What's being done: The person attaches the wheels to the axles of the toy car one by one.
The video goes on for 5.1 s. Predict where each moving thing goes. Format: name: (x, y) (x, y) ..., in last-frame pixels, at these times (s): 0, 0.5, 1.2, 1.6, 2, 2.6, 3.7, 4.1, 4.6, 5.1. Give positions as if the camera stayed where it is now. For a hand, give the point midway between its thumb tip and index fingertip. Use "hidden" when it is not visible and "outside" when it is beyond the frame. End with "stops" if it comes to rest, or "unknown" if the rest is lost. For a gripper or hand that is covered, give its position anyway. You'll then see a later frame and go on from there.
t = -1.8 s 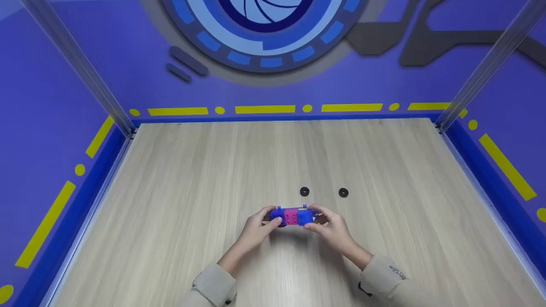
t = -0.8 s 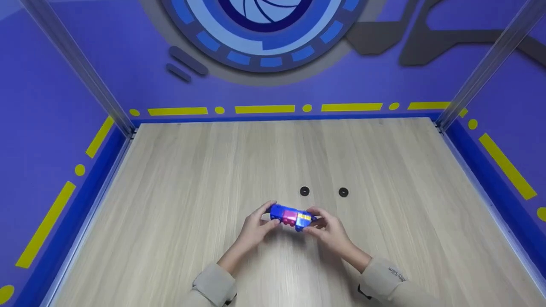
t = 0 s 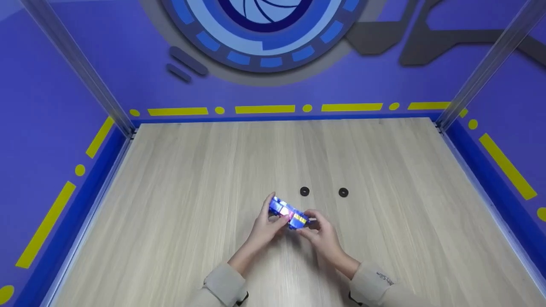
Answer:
blue and pink toy car: (288, 213) (288, 214) (286, 218) (279, 217) stops
black toy wheel: (344, 193) (344, 193) (344, 193) (344, 193) (344, 192) (343, 192) (344, 192) (343, 193) (338, 192) (329, 196)
right hand: (303, 224) (301, 227) (300, 231) (317, 218) (335, 199) (343, 193) (346, 194) (345, 195) (340, 195) (330, 200)

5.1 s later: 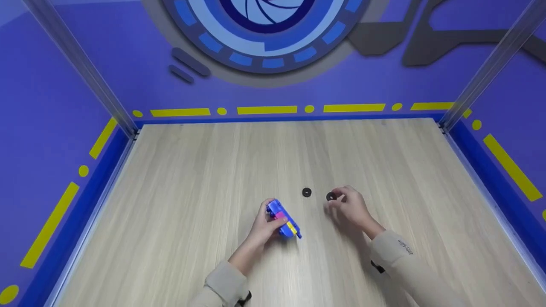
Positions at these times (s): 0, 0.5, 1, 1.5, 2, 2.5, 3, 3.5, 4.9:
black toy wheel: (331, 197) (323, 204) (313, 213) (306, 220) (301, 223) (300, 224) (300, 226) stops
right hand: (332, 201) (324, 208) (315, 216) (308, 223) (303, 227) (301, 229) (301, 229) (300, 232) (299, 235)

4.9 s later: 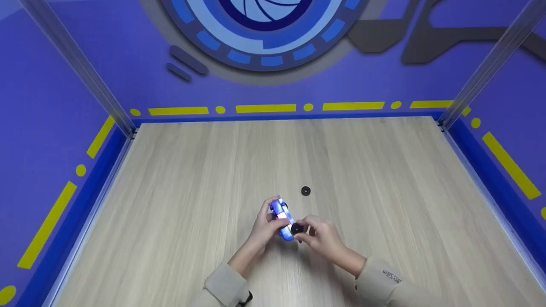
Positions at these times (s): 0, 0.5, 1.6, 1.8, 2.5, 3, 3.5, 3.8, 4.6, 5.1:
right hand: (298, 234) (297, 231) (297, 230) (298, 230) (298, 230) (298, 231) (299, 226) (304, 221) (310, 204) (309, 198)

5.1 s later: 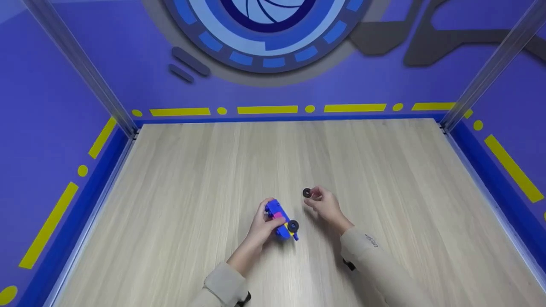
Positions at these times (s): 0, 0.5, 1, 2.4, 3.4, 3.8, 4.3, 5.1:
black toy wheel: (293, 226) (293, 225) (293, 225) (294, 226) (295, 227) (298, 228) (300, 231) (302, 233)
black toy wheel: (307, 193) (308, 192) (307, 193) (306, 197) (304, 201) (300, 203) (294, 206) (291, 208)
left hand: (282, 211) (281, 210) (282, 210) (282, 209) (285, 212) (287, 211) (291, 213) (293, 215)
right hand: (310, 200) (312, 197) (310, 196) (308, 200) (305, 206) (301, 207) (295, 210) (293, 211)

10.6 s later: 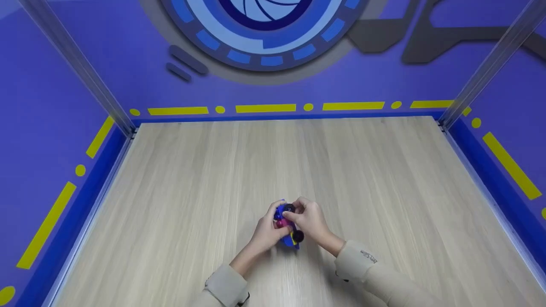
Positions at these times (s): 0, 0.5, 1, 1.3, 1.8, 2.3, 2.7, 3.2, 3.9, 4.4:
right hand: (290, 214) (292, 214) (293, 214) (293, 214) (293, 215) (296, 214) (298, 215) (300, 216) (299, 216) (299, 223)

